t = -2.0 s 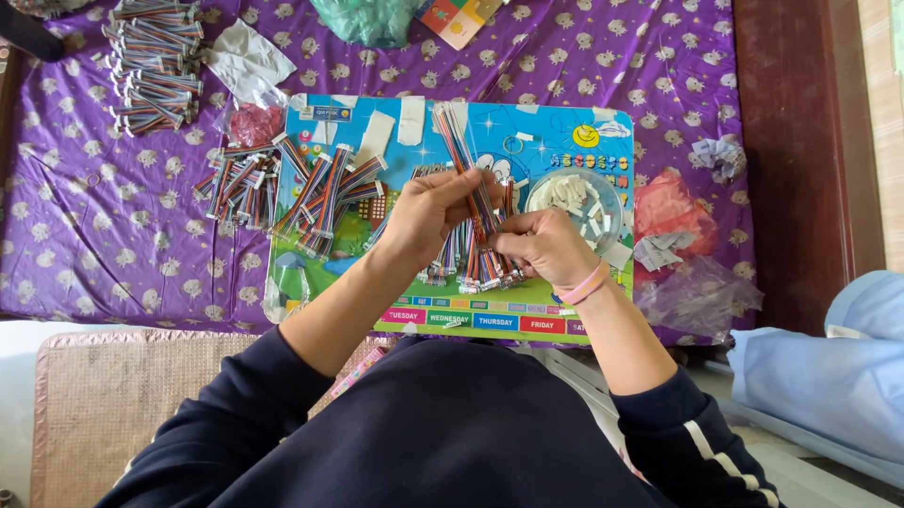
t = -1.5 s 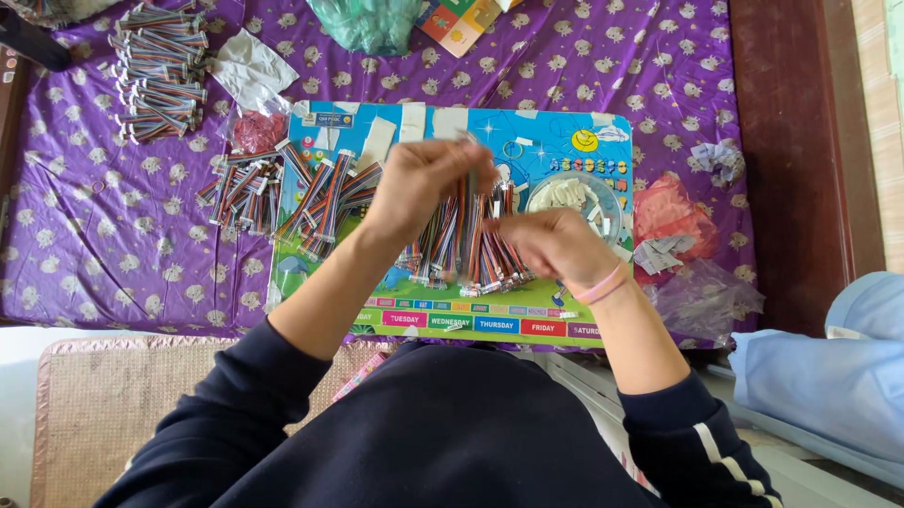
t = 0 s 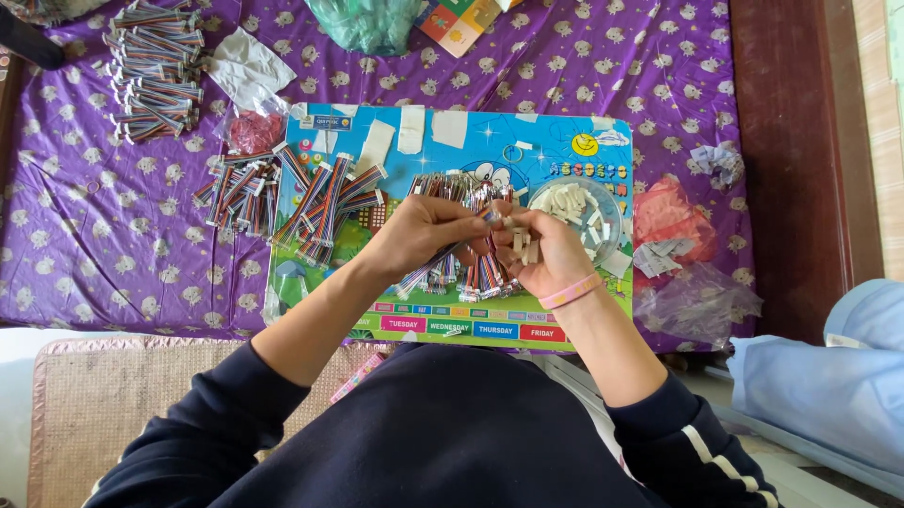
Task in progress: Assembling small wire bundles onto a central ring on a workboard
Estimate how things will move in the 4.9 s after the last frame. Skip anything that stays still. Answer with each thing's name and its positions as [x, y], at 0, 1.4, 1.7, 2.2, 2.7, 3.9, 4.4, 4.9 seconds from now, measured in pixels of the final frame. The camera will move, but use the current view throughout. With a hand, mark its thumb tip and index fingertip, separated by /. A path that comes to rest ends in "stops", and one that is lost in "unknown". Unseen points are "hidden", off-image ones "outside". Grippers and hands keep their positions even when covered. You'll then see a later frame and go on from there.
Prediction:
multicolored ribbon wire bundle: [441, 257] [415, 272] [410, 272] [407, 272] [406, 271] [417, 262] [428, 249] [436, 256]
handful of small white connectors: [523, 243] [542, 271] [541, 272] hidden hidden hidden hidden hidden
left hand: [487, 226]/[488, 237] [466, 263]/[471, 270] [468, 265]/[474, 270] [465, 266]/[467, 271] [468, 267]/[467, 271] [461, 263]/[463, 280] [454, 224]/[458, 241] [465, 230]/[465, 251]
right hand: [520, 215]/[501, 203] [507, 254]/[495, 240] [505, 252]/[493, 240] [493, 250]/[486, 239] [491, 258]/[488, 247] [482, 257]/[481, 246] [488, 247]/[487, 239] [492, 251]/[489, 243]

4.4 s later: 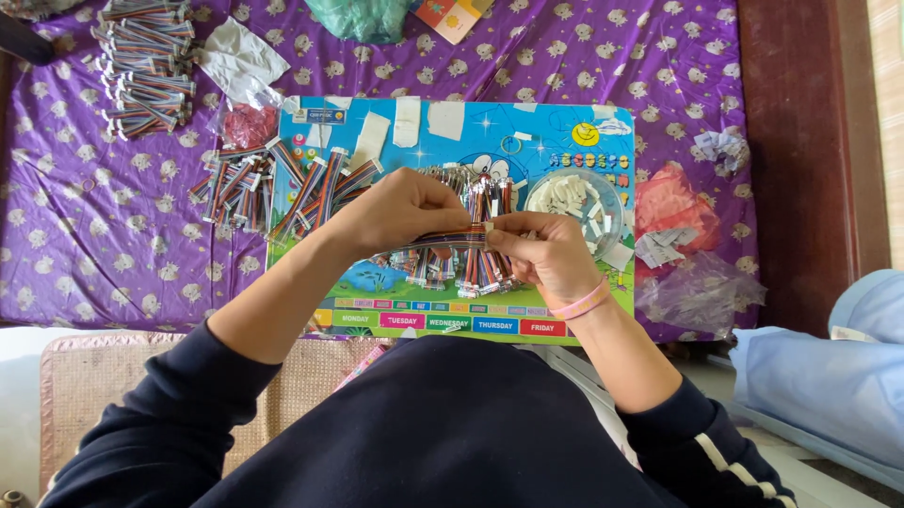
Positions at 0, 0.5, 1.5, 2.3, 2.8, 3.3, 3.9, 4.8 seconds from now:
multicolored ribbon wire bundle: [431, 240] [439, 247] [459, 223] [331, 188] stops
multicolored ribbon wire bundle: hidden hidden hidden hidden [480, 226] [475, 184] [470, 165] [470, 252]
left hand: [458, 214]/[462, 231] [468, 220]/[468, 241] [477, 230]/[463, 241] [483, 278]/[464, 260] [472, 242]/[463, 257] [448, 183]/[471, 209] [488, 197]/[497, 209] [502, 216]/[502, 221]
right hand: [492, 238]/[491, 229] [496, 242]/[493, 233] [496, 225]/[496, 218] [542, 191]/[539, 187] [494, 245]/[491, 259] [504, 228]/[503, 236] [495, 245]/[496, 253] [517, 181]/[517, 225]

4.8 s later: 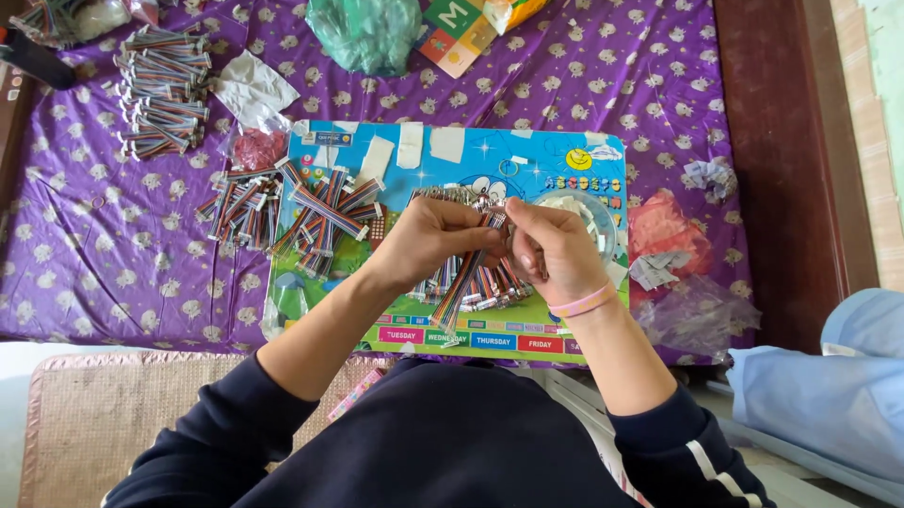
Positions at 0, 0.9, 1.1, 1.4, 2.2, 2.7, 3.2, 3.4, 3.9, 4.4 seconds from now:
multicolored ribbon wire bundle: [465, 272] [457, 271] [452, 273] [451, 273] [435, 289] [418, 285] [412, 280] [412, 280] [410, 276] [410, 272]
handful of small white connectors: hidden hidden hidden hidden [521, 280] [533, 282] [541, 280] [541, 280] [541, 280] hidden
left hand: [496, 237]/[496, 242] [492, 230]/[494, 242] [490, 234]/[489, 244] [490, 238]/[491, 248] [481, 267]/[482, 276] [473, 276]/[477, 281] [471, 275]/[476, 279] [470, 276]/[476, 280] [470, 276]/[471, 279] [469, 269]/[472, 270]
right hand: [511, 203]/[511, 245] [510, 199]/[531, 249] [508, 202]/[520, 251] [506, 206]/[514, 257] [498, 243]/[481, 234] [498, 258]/[487, 250] [507, 258]/[494, 249] [506, 256]/[494, 248] [503, 255]/[489, 245] [499, 255]/[490, 246]

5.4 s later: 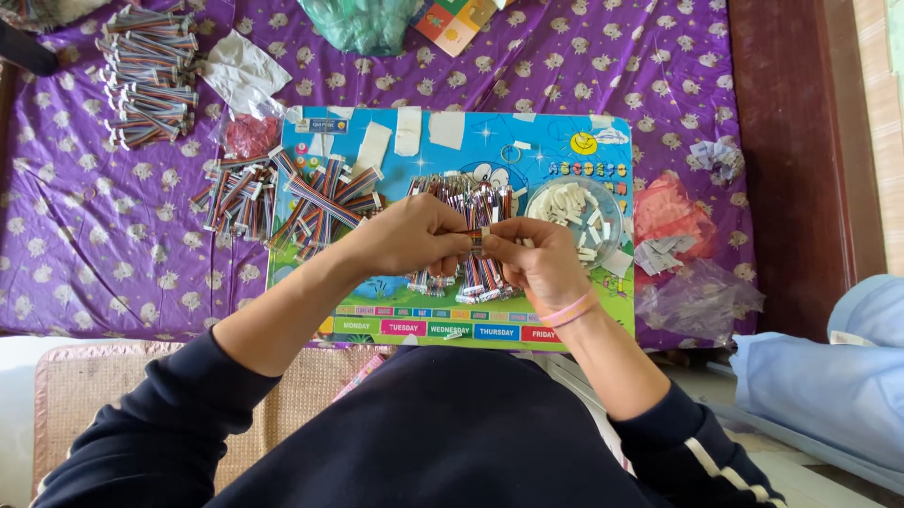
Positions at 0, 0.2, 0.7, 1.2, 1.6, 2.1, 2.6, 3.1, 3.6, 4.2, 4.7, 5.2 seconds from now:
multicolored ribbon wire bundle: [459, 240] [465, 233] [345, 196] [334, 196] stops
multicolored ribbon wire bundle: hidden hidden hidden hidden hidden [425, 221] [446, 186] [450, 185] [459, 267] [462, 272] [457, 274] [453, 275]
left hand: [463, 244]/[463, 265] [469, 247]/[467, 261] [381, 198]/[381, 203] [407, 253]/[396, 255] [418, 257]/[399, 252] [446, 235]/[432, 256] [476, 235]/[481, 247] [464, 192]/[475, 200] [492, 208]/[491, 223] [488, 230]/[484, 237] [482, 228]/[476, 235] [483, 232]/[476, 237]
right hand: [486, 239]/[487, 234] [500, 237]/[499, 230] [512, 222]/[508, 228] [498, 238]/[491, 248] [458, 249]/[448, 256] [445, 245]/[433, 262] [476, 256]/[473, 260] [477, 262]/[473, 266] [508, 200]/[520, 240] [495, 184]/[511, 235] [498, 187]/[492, 218] [499, 197]/[503, 236]

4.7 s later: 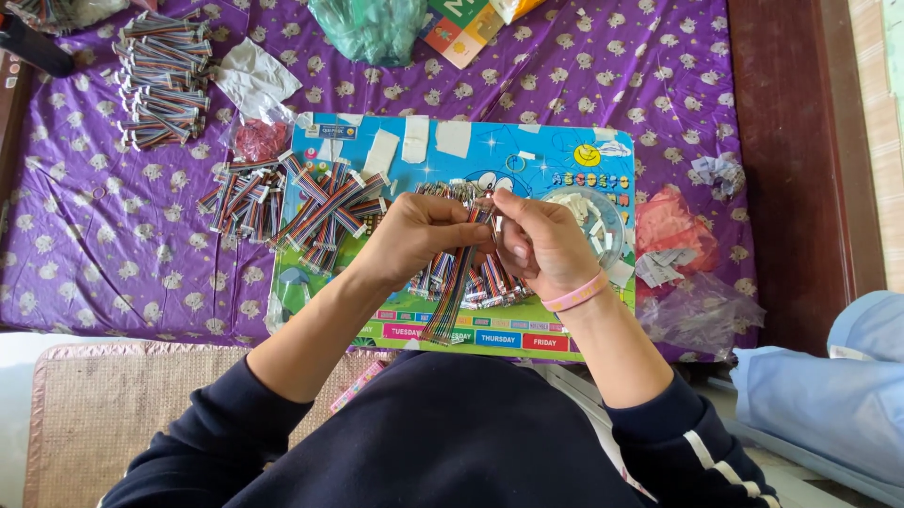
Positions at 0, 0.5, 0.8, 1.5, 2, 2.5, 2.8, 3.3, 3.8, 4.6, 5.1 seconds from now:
multicolored ribbon wire bundle: [458, 277] [453, 278] [455, 279] [451, 280] [450, 281] [428, 263] [420, 278] [423, 286] [415, 283] [407, 272] [401, 269]
handful of small white connectors: hidden hidden hidden hidden hidden [510, 242] [509, 246] [514, 275] [523, 274] [542, 272] hidden
left hand: [483, 231]/[476, 238] [483, 235]/[477, 240] [480, 234]/[473, 239] [484, 240]/[475, 245] [483, 239]/[476, 244] [461, 209]/[468, 215] [469, 241]/[472, 246] [476, 257]/[477, 264] [473, 263]/[480, 263] [464, 269]/[466, 269] [464, 265]/[464, 266]
right hand: [499, 191]/[492, 221] [500, 201]/[503, 240] [501, 203]/[502, 235] [494, 201]/[494, 234] [486, 203]/[485, 232] [517, 208]/[495, 200] [511, 220]/[482, 209] [489, 247]/[480, 238] stops

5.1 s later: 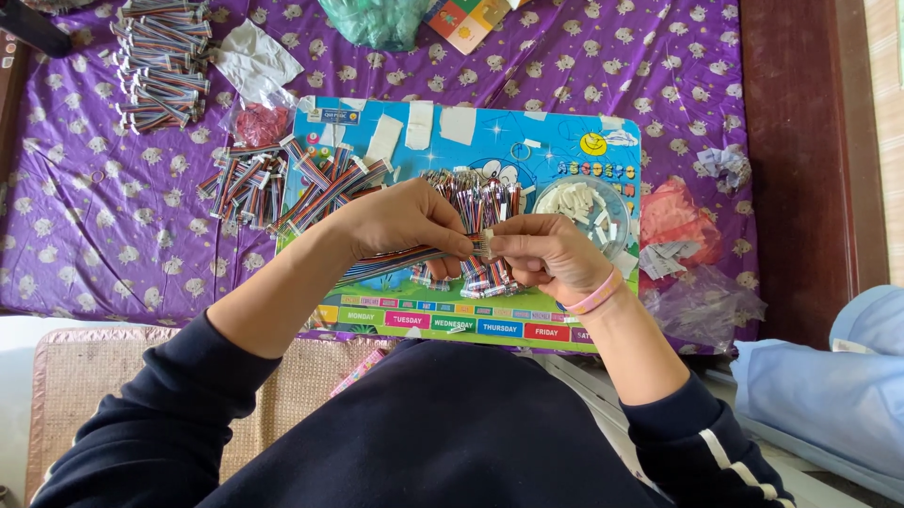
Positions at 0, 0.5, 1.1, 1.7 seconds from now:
multicolored ribbon wire bundle: [404, 258] [406, 263] [455, 244] [461, 251]

